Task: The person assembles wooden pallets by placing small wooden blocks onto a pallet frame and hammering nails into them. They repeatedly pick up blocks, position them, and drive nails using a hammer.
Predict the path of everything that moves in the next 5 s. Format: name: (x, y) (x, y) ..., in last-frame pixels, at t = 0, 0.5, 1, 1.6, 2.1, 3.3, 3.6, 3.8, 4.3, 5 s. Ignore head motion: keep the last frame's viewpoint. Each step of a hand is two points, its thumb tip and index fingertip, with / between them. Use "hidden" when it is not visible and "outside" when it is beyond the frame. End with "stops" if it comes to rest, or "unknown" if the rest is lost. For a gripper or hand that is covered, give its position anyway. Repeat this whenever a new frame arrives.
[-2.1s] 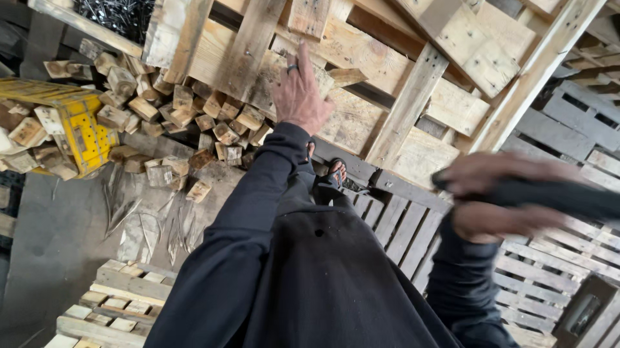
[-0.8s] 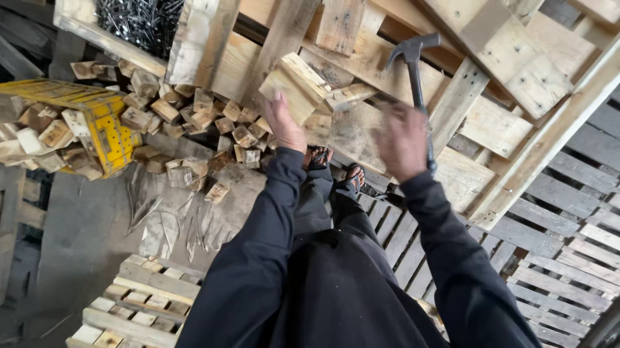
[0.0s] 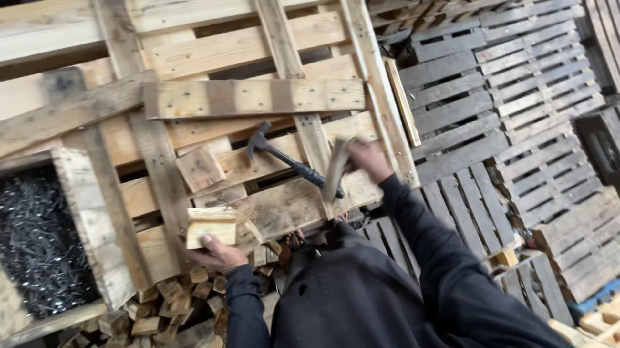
claw hammer with black handle: (293, 163) (277, 155) (292, 150) (309, 202) (288, 208) (287, 214) (296, 190) (331, 172) (295, 149) (307, 159)
pale wooden block: (212, 228) (196, 229) (223, 278) (231, 231) (230, 227) (231, 222) (237, 206) (234, 196) (219, 240) (214, 234)
weathered tan wooden block: (248, 235) (248, 235) (248, 235) (248, 235) (248, 235) (248, 235) (248, 235) (248, 235) (248, 235) (238, 202)
left hand: (201, 235)/(176, 242) (178, 255)/(175, 239) (219, 302)/(217, 279) (254, 239)/(217, 235) (253, 235)/(211, 235) (252, 228)/(210, 232) (261, 210)/(225, 218) (247, 208)/(228, 207) (213, 264)/(240, 241) (225, 250)/(193, 230)
right hand: (349, 143)/(346, 148) (299, 182)/(297, 163) (318, 179)/(321, 168) (328, 227)/(327, 225) (316, 232)/(323, 234) (311, 227)/(322, 233) (324, 211)/(335, 210) (353, 196)/(365, 185) (324, 164)/(330, 148) (260, 211)/(233, 191)

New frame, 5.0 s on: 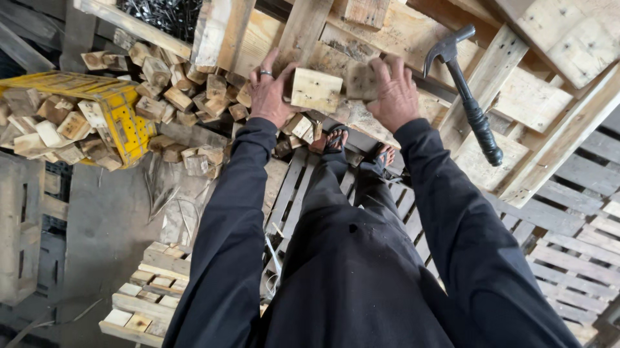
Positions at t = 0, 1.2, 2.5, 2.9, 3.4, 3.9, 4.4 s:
pale wooden block: (315, 90) (324, 101) (318, 99) stops
weathered tan wooden block: (363, 81) (397, 124) (416, 143) (410, 146) stops
reddish-brown wooden block: (365, 11) (365, 11) (365, 11) (365, 11) (424, 40) (470, 156) (493, 204)
left hand: (308, 113)/(302, 68) (335, 132)/(340, 88) (399, 156)/(397, 120) (381, 159)/(377, 132) (367, 110)/(359, 87) (455, 141)/(455, 134) (480, 195)/(473, 169)
right hand: (370, 109)/(371, 65) (390, 150)/(413, 112) (427, 143)/(438, 134) (345, 35)/outside (450, 59)/(428, 29) (451, 198)/(505, 170) (478, 226)/(478, 203)

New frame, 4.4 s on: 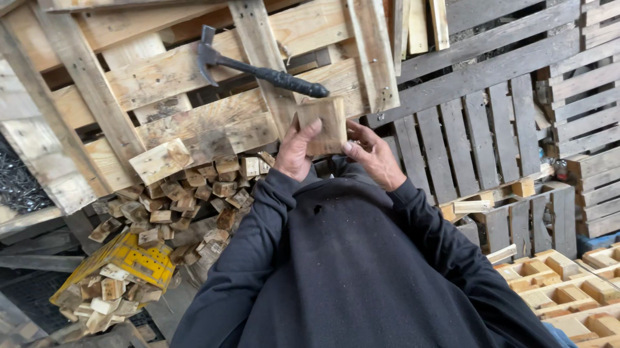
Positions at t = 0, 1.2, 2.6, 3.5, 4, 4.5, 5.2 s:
claw hammer with black handle: (260, 72) (260, 72) (260, 72) (272, 59) (249, 41) stops
pale wooden block: (161, 160) (161, 160) (167, 150) (148, 157) stops
weathered tan wooden block: (251, 133) (251, 133) (248, 123) (260, 122) (269, 128) (253, 116) (249, 120)
reddish-brown wooden block: (322, 126) (356, 106) (341, 97) stops
wooden plank with dark bands: outside outside outside outside outside (56, 6) (158, 148)
left hand: (317, 124)/(315, 103) (349, 110)/(342, 90) (166, 166)/(159, 134) (287, 106)/(278, 98) (291, 107)/(286, 104) (261, 81)/(242, 65) (201, 133)/(208, 130)
right hand: (346, 146)/(347, 123) (350, 133)/(353, 130) (265, 141)/(231, 111) (301, 74)/(290, 50) (269, 1)/outside (243, 44)/(246, 9) (306, 124)/(275, 85)

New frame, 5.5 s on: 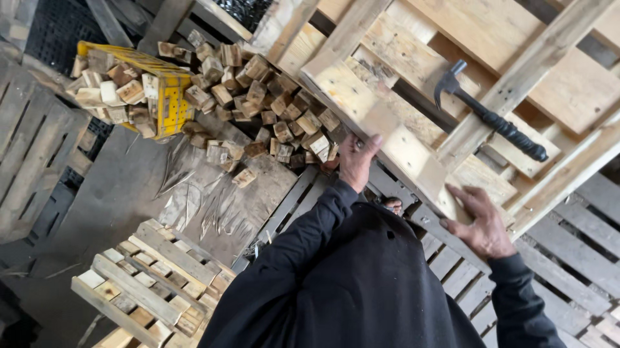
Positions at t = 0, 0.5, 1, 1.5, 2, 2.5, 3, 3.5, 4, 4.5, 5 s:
wooden plank with dark bands: (399, 147) (389, 162) (362, 134) (399, 89) (409, 178) (424, 176) (436, 193) (440, 196) (437, 193) (410, 157) (402, 127)
left hand: (379, 139)/(375, 133) (354, 116)/(372, 115) (322, 100)/(335, 103) (401, 9)/(409, 44) (455, 193)/(429, 178) (429, 205)/(472, 166) (437, 240)/(492, 215) (436, 240)/(487, 216) (436, 242)/(487, 217) (461, 252)/(511, 214) (326, 68)/(320, 55)
right hand: (443, 223)/(453, 187) (430, 218)/(439, 184) (470, 252)/(498, 231) (382, 245)/(384, 234) (464, 263)/(467, 254) (439, 247)/(471, 239) (440, 241)/(471, 220) (439, 242)/(468, 219) (448, 242)/(473, 222) (486, 253)/(510, 226) (407, 166)/(404, 154)

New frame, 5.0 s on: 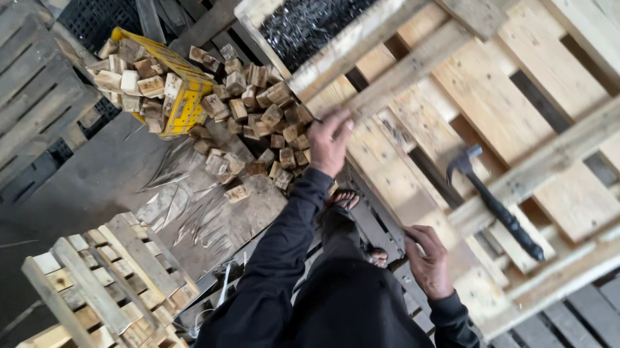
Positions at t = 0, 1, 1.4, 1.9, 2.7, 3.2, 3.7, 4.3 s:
wooden plank with dark bands: (412, 203) (408, 222) stops
handful of dark nails: hidden hidden (310, 22) (292, 35) (296, 37) (304, 48) (334, 46) (450, 193)
left hand: (350, 127)/(347, 114) (300, 53)/(300, 44) outside/(318, 11) (274, 17)/(283, 14) (275, 18)/(298, 23) (290, 27)/(303, 21) (324, 23)/(342, 10) (445, 164)/(454, 181)
right hand: (408, 241)/(407, 228) (326, 42)/(336, 39) (314, 20)/(314, 26) (326, 55)/(333, 47) (326, 26)/(331, 31) outside/(333, 1) (387, 60)/(385, 65) (506, 243)/(506, 237)

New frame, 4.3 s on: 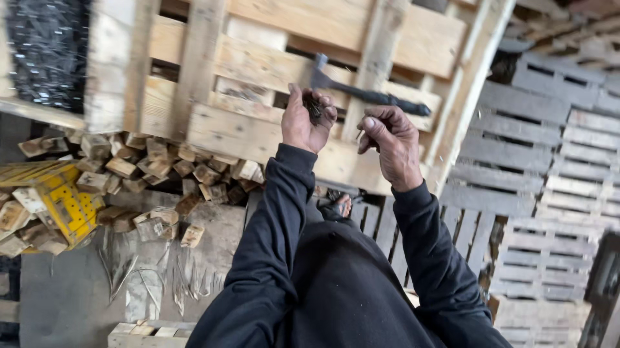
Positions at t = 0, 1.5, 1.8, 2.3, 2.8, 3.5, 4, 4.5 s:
claw hammer with black handle: (368, 95) (356, 106) (439, 134) (438, 279) (386, 246) (419, 255) (423, 257) (399, 268)
handful of dark nails: (314, 104) (371, 173) (364, 163) (378, 173) hidden hidden hidden hidden
left hand: (291, 83)/(308, 92) (380, 172)/(374, 169) (374, 161)/(369, 159) (390, 178)/(388, 176) (405, 196)/(404, 192) (407, 200)/(413, 200) (400, 173)/(403, 171) (366, 203)/(378, 149)
right hand: (369, 120)/(368, 113) (379, 121)/(381, 108) (436, 159)/(444, 146) (409, 290)/(409, 294) (372, 271)/(373, 274) (404, 285)/(395, 286) (403, 283)/(394, 283) (383, 289)/(371, 290)

